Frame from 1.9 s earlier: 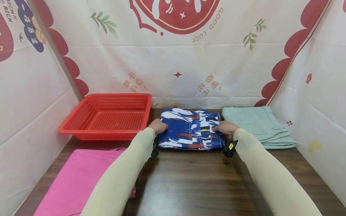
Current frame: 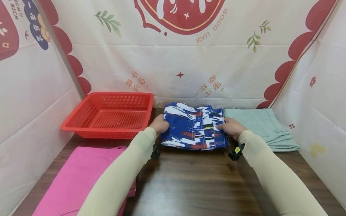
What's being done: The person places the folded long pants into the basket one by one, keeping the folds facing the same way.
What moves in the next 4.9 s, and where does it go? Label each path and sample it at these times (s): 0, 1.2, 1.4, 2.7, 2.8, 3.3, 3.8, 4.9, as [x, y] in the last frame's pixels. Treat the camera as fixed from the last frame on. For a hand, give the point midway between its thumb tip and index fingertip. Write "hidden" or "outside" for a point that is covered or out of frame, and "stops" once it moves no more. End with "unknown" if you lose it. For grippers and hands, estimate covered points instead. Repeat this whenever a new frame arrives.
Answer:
folded blue, white and red patterned pants: [194, 126] [194, 125] [194, 125] [193, 119] [193, 119] [191, 119] [189, 118] [186, 117]
left hand: [173, 122] [173, 120] [173, 120] [170, 113] [170, 113] [168, 113] [166, 112] [162, 109]
right hand: [222, 124] [223, 122] [223, 122] [222, 117] [222, 117] [221, 117] [220, 116] [218, 116]

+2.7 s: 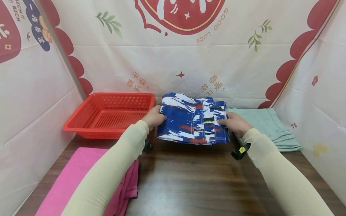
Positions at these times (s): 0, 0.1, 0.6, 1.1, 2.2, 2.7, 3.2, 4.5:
folded blue, white and red patterned pants: [194, 119] [194, 119] [192, 119] [190, 119] [186, 117] [186, 116] [185, 115] [182, 114]
left hand: [171, 114] [171, 114] [169, 113] [167, 112] [163, 110] [163, 109] [161, 109] [157, 108]
right hand: [224, 117] [224, 117] [222, 117] [221, 116] [219, 116] [220, 114] [219, 113] [217, 111]

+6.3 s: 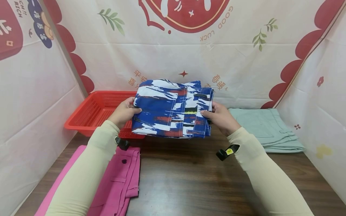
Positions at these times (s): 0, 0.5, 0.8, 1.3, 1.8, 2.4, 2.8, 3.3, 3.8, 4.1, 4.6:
folded blue, white and red patterned pants: [172, 109] [171, 108] [170, 107] [167, 106] [166, 105] [164, 104] [161, 103] [157, 102] [153, 103] [151, 103] [148, 102]
left hand: [147, 105] [145, 104] [144, 103] [141, 102] [140, 100] [137, 99] [134, 98] [131, 96] [128, 96] [125, 97] [123, 96]
right hand: [207, 107] [206, 105] [205, 105] [201, 104] [201, 103] [198, 102] [195, 102] [192, 102] [187, 103] [185, 103] [182, 102]

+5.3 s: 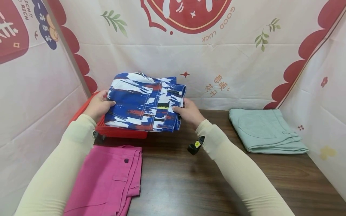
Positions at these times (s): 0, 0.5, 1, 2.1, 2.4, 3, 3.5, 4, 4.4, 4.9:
folded blue, white and red patterned pants: [145, 103] [143, 103] [140, 103] [136, 101] [135, 101] [132, 101] [129, 100] [126, 99] [124, 98] [121, 99]
left hand: [121, 97] [119, 97] [116, 98] [112, 97] [111, 97] [108, 96] [104, 96] [101, 95] [99, 95] [97, 96]

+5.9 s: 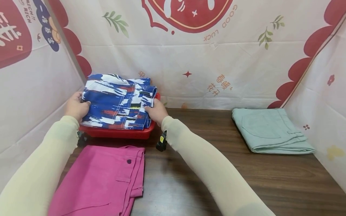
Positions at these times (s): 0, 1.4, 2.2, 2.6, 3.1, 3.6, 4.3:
folded blue, white and red patterned pants: [118, 103] [121, 110] [121, 115] [125, 116] stops
left hand: [94, 99] [100, 109] [102, 110] [104, 111] [104, 108] [110, 96] [157, 136]
right hand: [152, 104] [148, 110] [148, 112] [150, 109] [143, 118] [158, 124] [188, 133]

